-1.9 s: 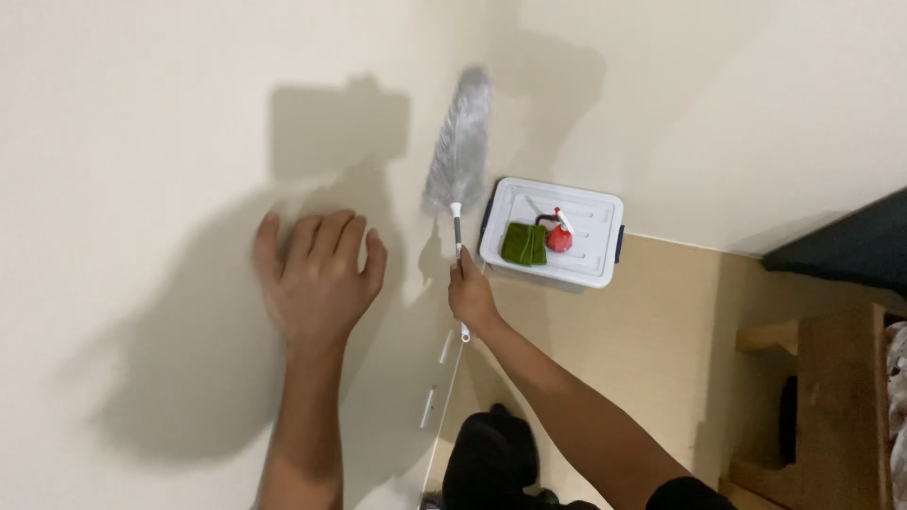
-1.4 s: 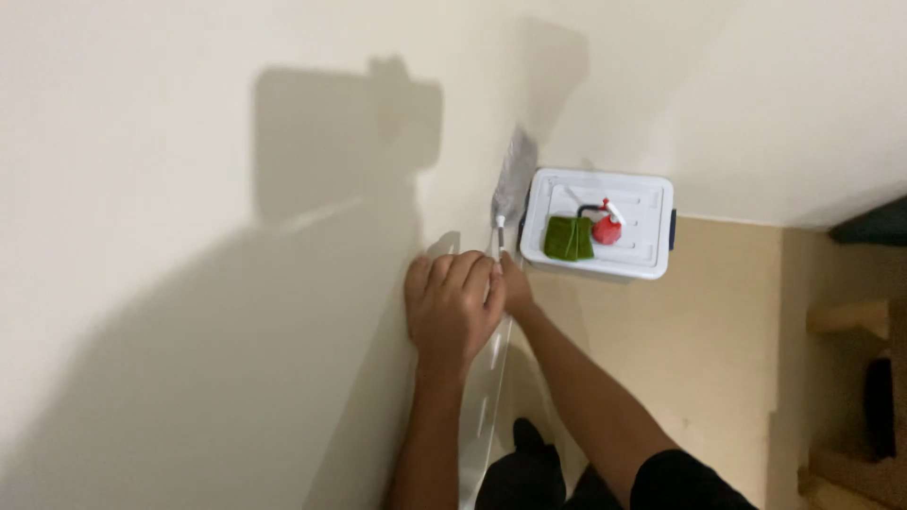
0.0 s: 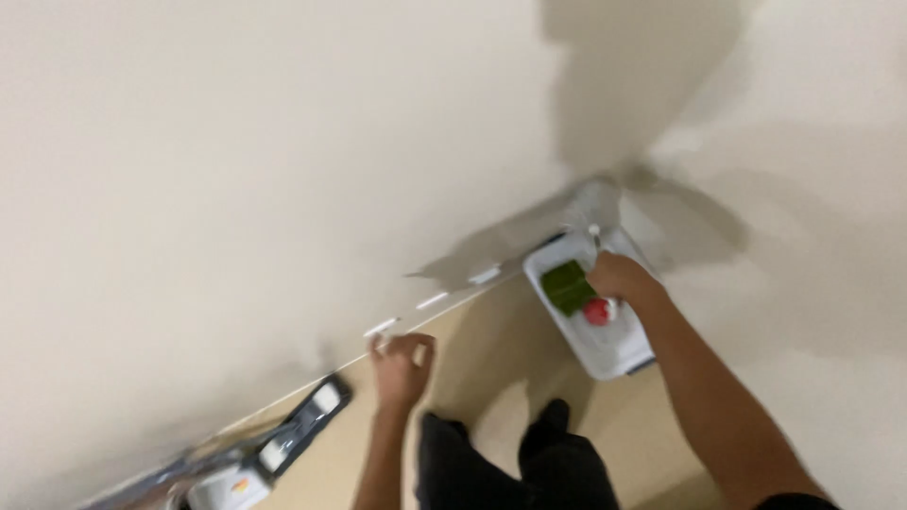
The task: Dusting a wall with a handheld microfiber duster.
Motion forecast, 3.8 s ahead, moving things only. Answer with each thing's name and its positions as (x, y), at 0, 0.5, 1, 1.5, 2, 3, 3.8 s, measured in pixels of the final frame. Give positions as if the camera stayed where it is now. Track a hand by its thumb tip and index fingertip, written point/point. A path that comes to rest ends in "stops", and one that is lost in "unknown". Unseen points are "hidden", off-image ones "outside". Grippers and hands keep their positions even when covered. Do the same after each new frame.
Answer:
gray microfiber duster: (595, 213) (451, 256) (484, 196) (459, 211) (420, 253) (322, 294) (367, 318)
left hand: (428, 345)/(428, 342) (355, 381)/(313, 364) (376, 350)/(326, 338) (399, 169)/(323, 143) (359, 298)/(337, 322) (145, 312)/(115, 320) (290, 408)/(273, 415)
right hand: (590, 279)/(603, 271) (551, 223)/(545, 216) (611, 149)/(611, 139) (541, 171)/(546, 161) (484, 212)/(500, 209) (419, 252)/(441, 255) (421, 287)/(439, 286)

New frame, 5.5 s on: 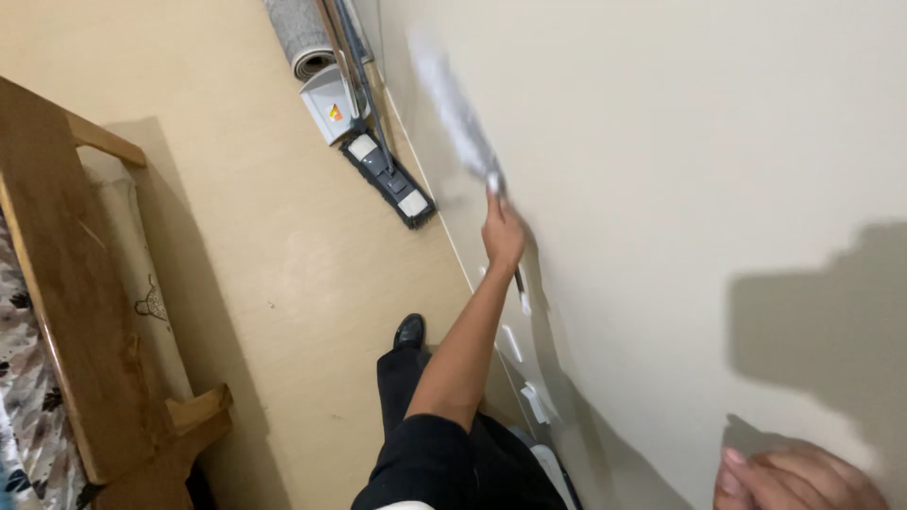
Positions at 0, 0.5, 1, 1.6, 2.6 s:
gray microfiber duster: (472, 144) (474, 234) (516, 260) (656, 391) (606, 376)
left hand: (505, 211)/(492, 195) (489, 241)/(481, 231) (551, 283)/(552, 293) outside/(706, 473) outside

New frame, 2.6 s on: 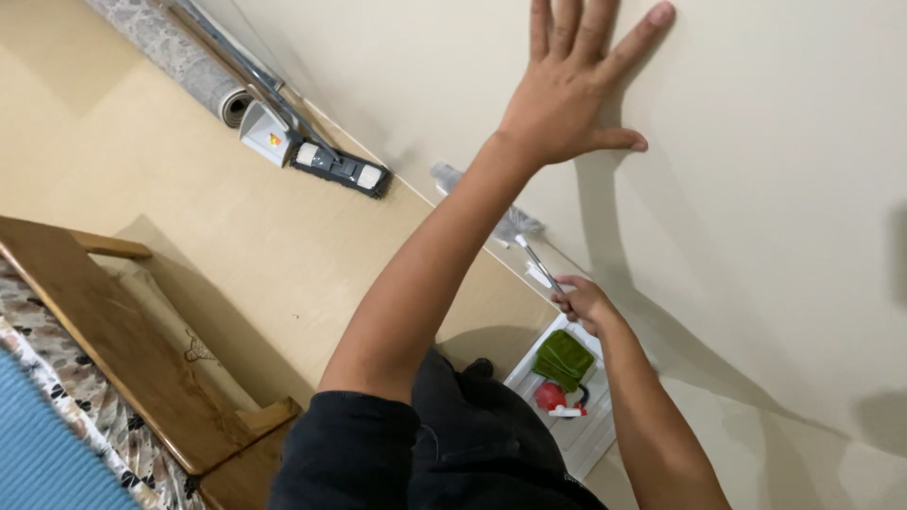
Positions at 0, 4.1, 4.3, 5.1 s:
gray microfiber duster: (519, 227) (579, 301) (572, 314) (512, 246)
right hand: (568, 293)/(560, 285) (605, 353)/(602, 357) (578, 355)/(578, 367) (521, 268)/(528, 280)

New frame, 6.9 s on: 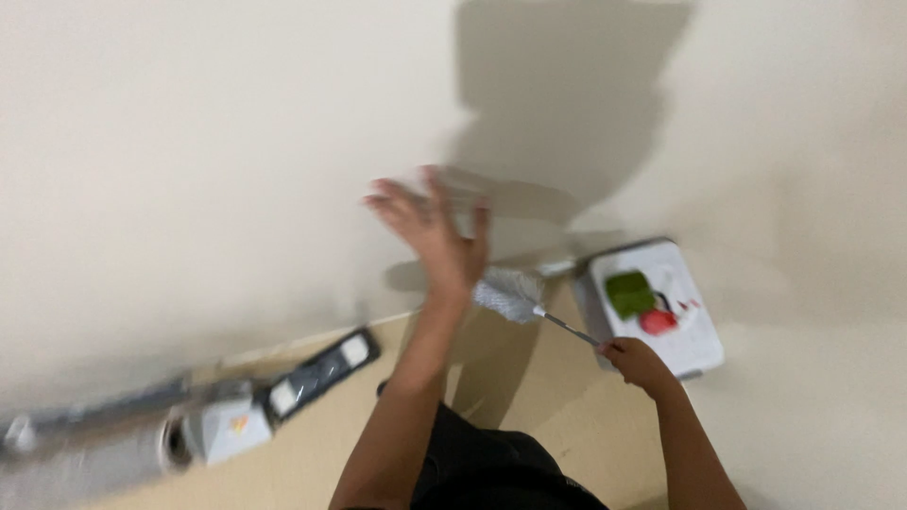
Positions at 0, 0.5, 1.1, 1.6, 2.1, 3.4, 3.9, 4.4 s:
gray microfiber duster: (522, 299) (847, 290) outside outside outside (862, 247) (873, 269) outside
left hand: (479, 189)/(424, 171) (721, 189)/(726, 120) outside (891, 122)/outside outside (889, 301)/(858, 280) outside/(876, 303) outside
right hand: (600, 349)/(600, 353) (840, 468)/(829, 464) outside outside outside unknown

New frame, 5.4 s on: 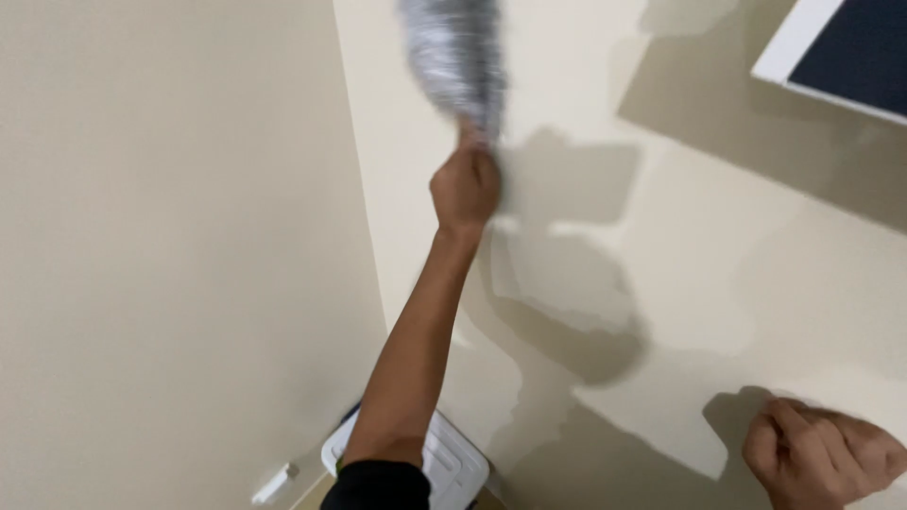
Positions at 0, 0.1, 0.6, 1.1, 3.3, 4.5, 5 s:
gray microfiber duster: (462, 78) (541, 60) hidden hidden (580, 379) (736, 412) outside
left hand: (477, 144)/(465, 113) (513, 122)/(513, 90) outside outside (654, 414)/(623, 408) (633, 340)/(637, 319) (750, 289)/(777, 229)
right hand: (784, 412)/(780, 413) (795, 423)/(792, 424) (820, 377)/(829, 374) (821, 369)/(838, 356) (741, 340)/(739, 333) (877, 492)/(848, 458) outside

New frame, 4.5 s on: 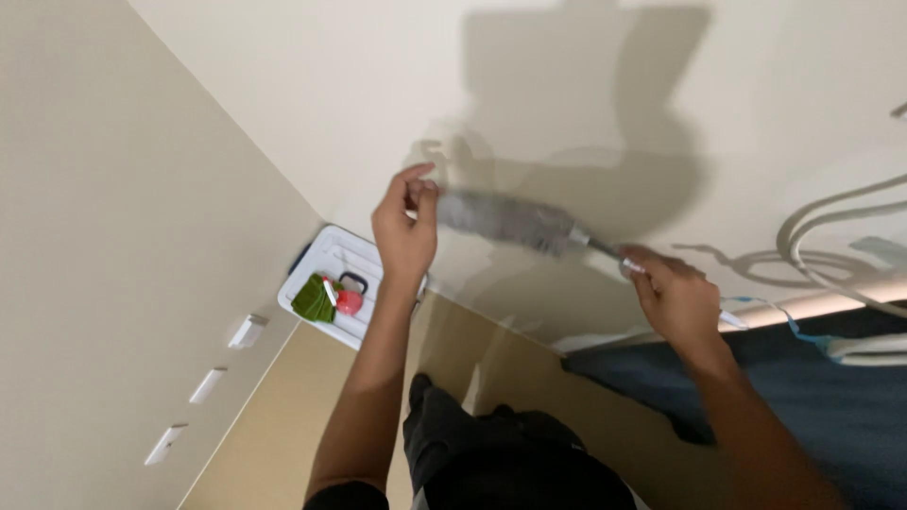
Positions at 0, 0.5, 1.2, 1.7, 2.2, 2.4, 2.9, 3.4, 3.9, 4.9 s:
gray microfiber duster: (546, 229) (607, 319) (525, 178) (491, 218) (488, 217) (524, 220) (604, 226) (627, 260) (642, 262) (632, 340)
left hand: (427, 188)/(430, 167) (497, 130)/(496, 67) (521, 319)/(502, 276) (492, 333)/(475, 302) (564, 282)/(542, 264) (596, 281)/(567, 265) (685, 292)/(654, 275) (723, 314)/(684, 296) (726, 351)/(694, 329) (630, 315)/(632, 328)
right hand: (630, 276)/(620, 253) (655, 335)/(667, 336) (588, 269)/(588, 277) (580, 287)/(580, 292) (592, 322)/(580, 306) (639, 333)/(623, 311) (782, 343)/(756, 321) (847, 337)/(819, 312) (850, 334)/(826, 332) (823, 323)/(797, 316)

